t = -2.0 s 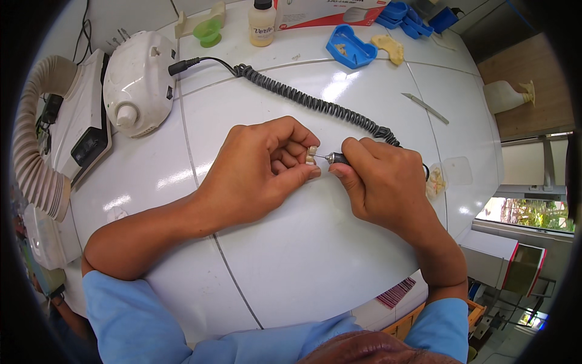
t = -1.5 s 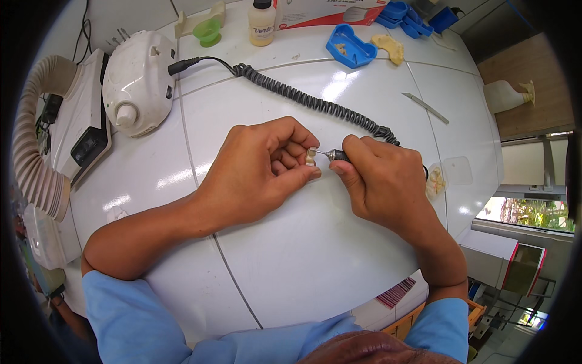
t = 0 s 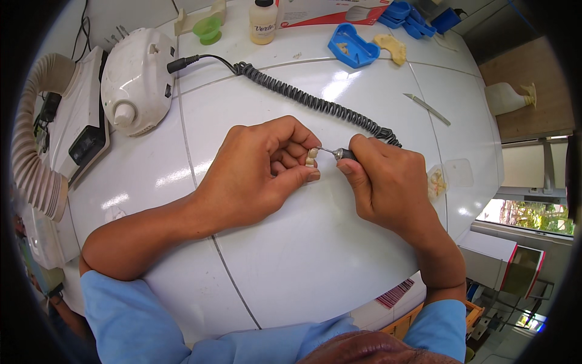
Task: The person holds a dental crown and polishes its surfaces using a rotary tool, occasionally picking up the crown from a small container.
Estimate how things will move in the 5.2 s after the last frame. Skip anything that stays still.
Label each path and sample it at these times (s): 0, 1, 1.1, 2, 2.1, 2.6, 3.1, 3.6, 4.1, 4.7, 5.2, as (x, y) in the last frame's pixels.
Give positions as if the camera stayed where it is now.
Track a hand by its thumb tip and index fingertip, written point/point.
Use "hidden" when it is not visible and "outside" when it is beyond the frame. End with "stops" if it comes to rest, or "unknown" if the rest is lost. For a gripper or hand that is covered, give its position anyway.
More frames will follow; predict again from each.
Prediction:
left hand: (311, 174)/(312, 151) (309, 174)/(309, 151) (310, 174)/(309, 152) (313, 178)/(307, 155) (314, 179)/(308, 156) (314, 182)/(308, 158) (315, 182)/(303, 162) (314, 180)/(300, 162) (315, 179)/(300, 162) (312, 180)/(310, 156) (312, 179)/(309, 158)

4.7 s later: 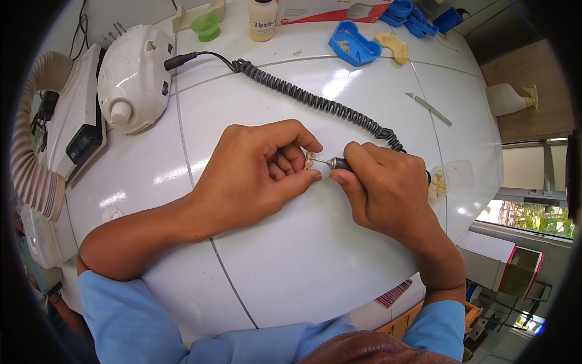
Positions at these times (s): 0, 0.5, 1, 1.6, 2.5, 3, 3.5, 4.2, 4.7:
black rotary handpiece with coiled cord: (348, 165) (348, 166) (346, 167) (359, 158) (350, 169) stops
right hand: (331, 174)/(356, 173) (330, 176)/(355, 174) (330, 177)/(354, 174) (346, 159)/(368, 171) (332, 176)/(357, 175) (333, 176)/(358, 175) (332, 176)/(358, 176) (332, 176)/(357, 175) (330, 181)/(356, 177)

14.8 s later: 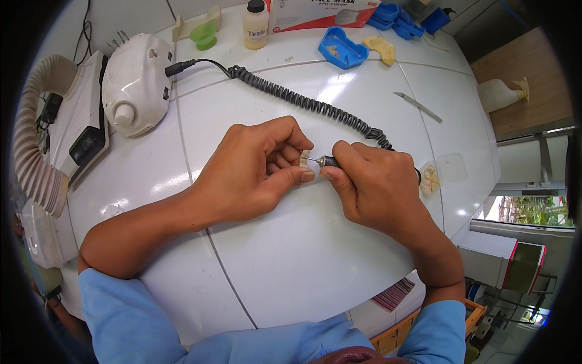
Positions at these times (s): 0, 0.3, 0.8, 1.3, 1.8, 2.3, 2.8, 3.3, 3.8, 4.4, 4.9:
ivory dental crown bridge: (305, 158) (306, 159) (304, 158) (305, 160) (306, 159) (305, 159) (307, 138) (299, 125) (306, 140) (306, 137) (308, 142)
black rotary handpiece with coiled cord: (339, 163) (341, 164) (340, 165) (340, 163) (343, 163) (341, 163) (351, 144) (351, 146) (349, 149) (346, 151) (342, 153)
left hand: (305, 174)/(302, 153) (303, 174)/(303, 153) (302, 174)/(303, 153) (301, 173)/(303, 153) (302, 174)/(303, 153) (302, 172)/(304, 152) (307, 152)/(310, 128) (301, 141)/(302, 117) (304, 155)/(308, 130) (301, 152)/(308, 126) (304, 156)/(310, 131)
right hand: (322, 173)/(344, 169) (324, 174)/(347, 170) (324, 174)/(346, 170) (323, 174)/(347, 171) (325, 174)/(349, 171) (325, 171)/(347, 169) (334, 133)/(351, 158) (339, 135)/(351, 156) (336, 147)/(353, 153) (332, 152)/(352, 155) (326, 158)/(345, 156)

